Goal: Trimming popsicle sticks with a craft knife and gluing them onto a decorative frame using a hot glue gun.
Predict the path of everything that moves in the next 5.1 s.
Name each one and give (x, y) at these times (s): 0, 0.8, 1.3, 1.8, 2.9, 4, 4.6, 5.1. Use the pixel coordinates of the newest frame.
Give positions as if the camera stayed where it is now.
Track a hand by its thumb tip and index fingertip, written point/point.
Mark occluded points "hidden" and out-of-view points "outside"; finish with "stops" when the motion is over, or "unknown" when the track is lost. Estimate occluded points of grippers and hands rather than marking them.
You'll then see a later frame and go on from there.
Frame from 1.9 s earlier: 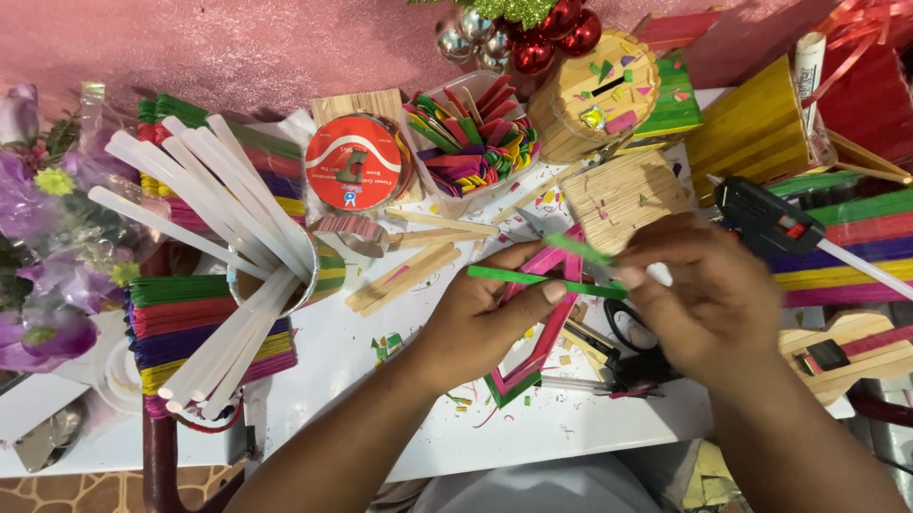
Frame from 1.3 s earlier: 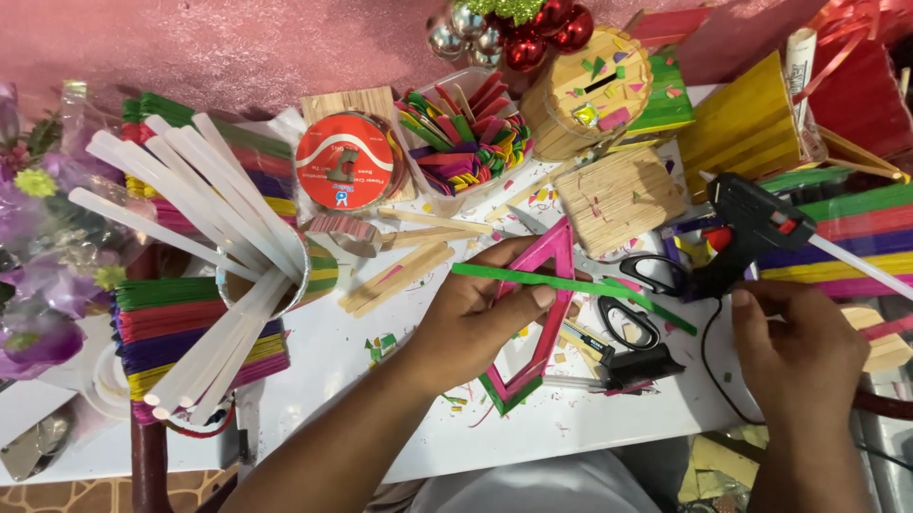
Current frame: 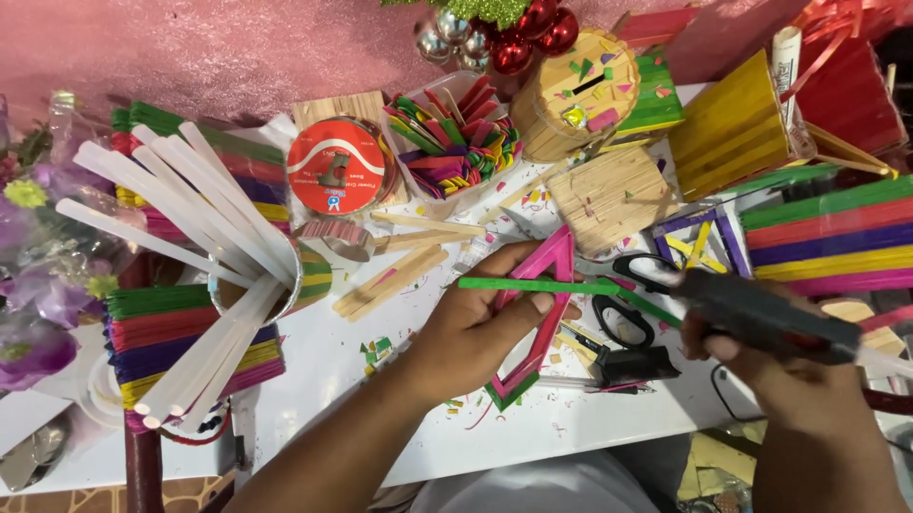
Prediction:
black hot glue gun: (763, 318) (663, 305) (661, 304) (662, 304) stops
right hand: (715, 340)/(693, 309) (668, 332)/(651, 322) (667, 333)/(655, 324) (667, 334)/(656, 325) (669, 337)/(657, 326) stops

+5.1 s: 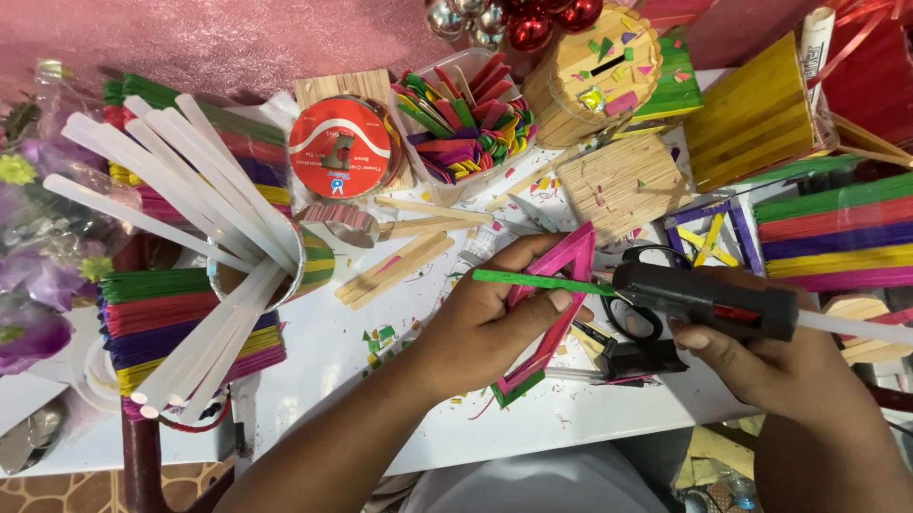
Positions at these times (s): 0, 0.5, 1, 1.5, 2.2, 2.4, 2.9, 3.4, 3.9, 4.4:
black hot glue gun: (706, 301) (695, 313) (663, 314) (661, 311) (662, 312) (662, 312) (667, 310) (674, 308) (678, 307) (734, 294)
right hand: (686, 328)/(677, 319) (678, 344)/(664, 320) (652, 345)/(640, 327) (651, 342)/(636, 322) (650, 343)/(642, 326) (650, 343)/(642, 328) (655, 342)/(645, 326) (660, 338)/(648, 312) (665, 339)/(649, 308) (705, 324)/(700, 302)

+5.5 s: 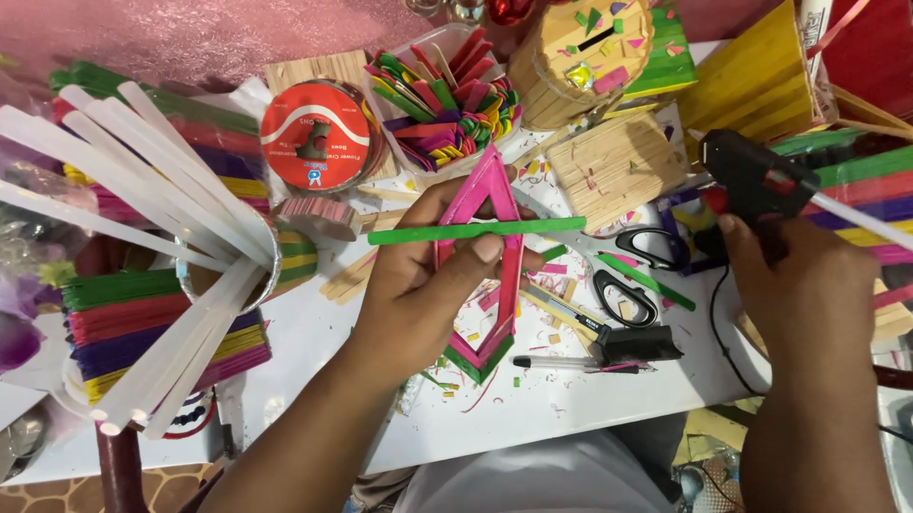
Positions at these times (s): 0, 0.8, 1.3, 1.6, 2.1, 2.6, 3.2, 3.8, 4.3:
pink diamond stick frame with green crossbar: (481, 266) (508, 281) (529, 299) (530, 299) (529, 299) (529, 297) (533, 293) stops
short green popsicle stick piece: hidden hidden (560, 259) (546, 266) (539, 265) (534, 266) stops
left hand: (495, 240)/(499, 187) (529, 270)/(534, 216) (553, 284)/(573, 240) (554, 284)/(572, 234) (554, 279)/(573, 238) (545, 272)/(567, 235) (546, 279)/(566, 236) (546, 274)/(554, 247) (543, 272)/(551, 244)
right hand: (730, 224)/(765, 257) (606, 247)/(593, 231) (615, 272)/(593, 257) (605, 274)/(578, 262) (598, 271)/(569, 262) (591, 280)/(608, 237) (604, 270)/(591, 223) (590, 285)/(596, 233) (586, 280)/(599, 231)

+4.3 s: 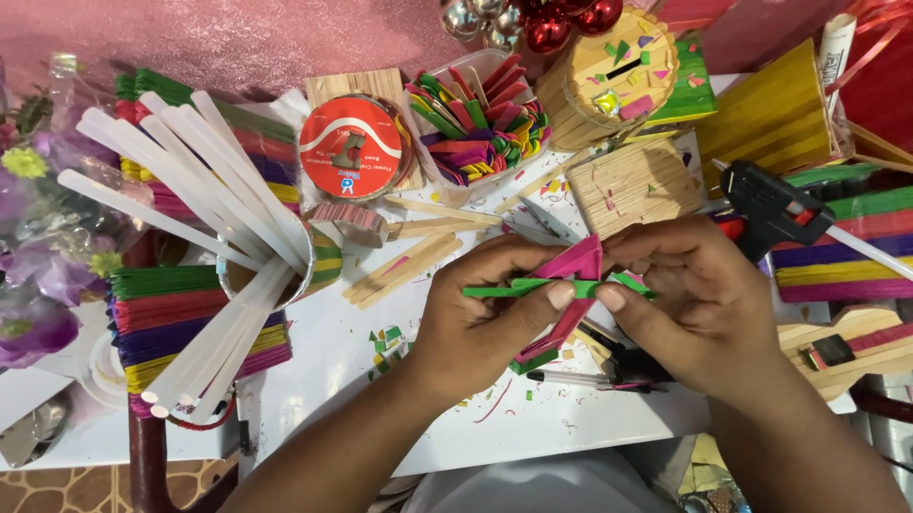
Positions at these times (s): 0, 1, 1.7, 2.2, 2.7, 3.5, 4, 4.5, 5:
pink diamond stick frame with green crossbar: (556, 302) (559, 301) (558, 305) (587, 294) (650, 263) (529, 256) (532, 261) (534, 282) (541, 287)
short green popsicle stick piece: (556, 286) (566, 282) (568, 282) (591, 275) (666, 237) (534, 230) (526, 218) (526, 249) (543, 235)
black hot glue gun: (773, 208) (773, 208) (773, 208) (773, 208) (773, 208) (773, 208) (773, 208) (782, 211) (884, 271)
left hand: (567, 286)/(575, 261) (556, 288)/(552, 264) (559, 287)/(556, 263) (550, 308)/(530, 198) (522, 252)/(529, 252) (496, 249)/(517, 241) (518, 252)/(534, 233) (531, 253)/(549, 263) (528, 269)/(570, 248)
right hand: (607, 297)/(621, 251) (649, 291)/(632, 235) (645, 279)/(602, 269) (633, 282)/(630, 263) (716, 247)/(708, 231) (660, 266)/(657, 204) (739, 269)/(760, 277) (736, 261)/(753, 253) (793, 307)/(771, 276)

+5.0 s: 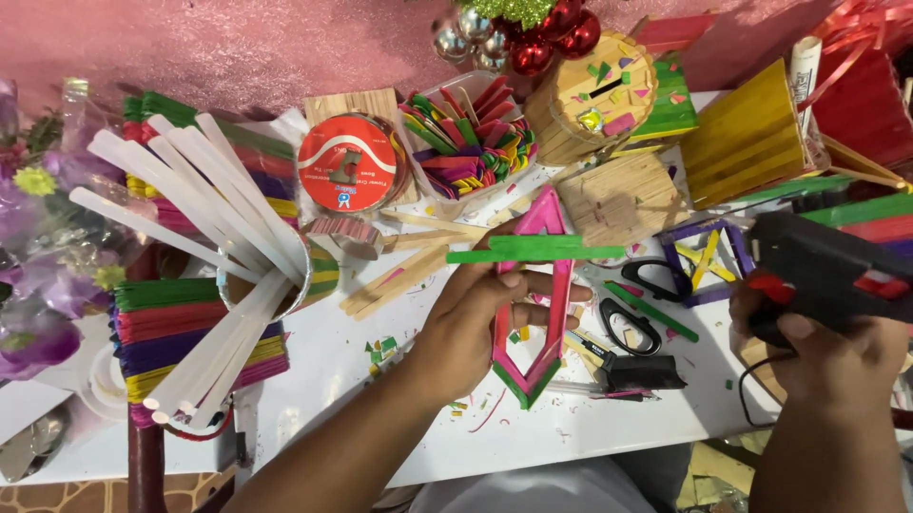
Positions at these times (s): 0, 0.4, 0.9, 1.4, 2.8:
short green popsicle stick piece: (535, 245) (565, 265) stops
black hot glue gun: (835, 271) (741, 286) (715, 280) (706, 280) (706, 278)
left hand: (520, 277)/(560, 258) (527, 287)/(558, 234) (531, 285)/(570, 231) stops
right hand: (777, 312)/(756, 282) (734, 328)/(714, 287) (715, 318)/(695, 307) (713, 321)/(694, 315) (712, 319)/(695, 317)

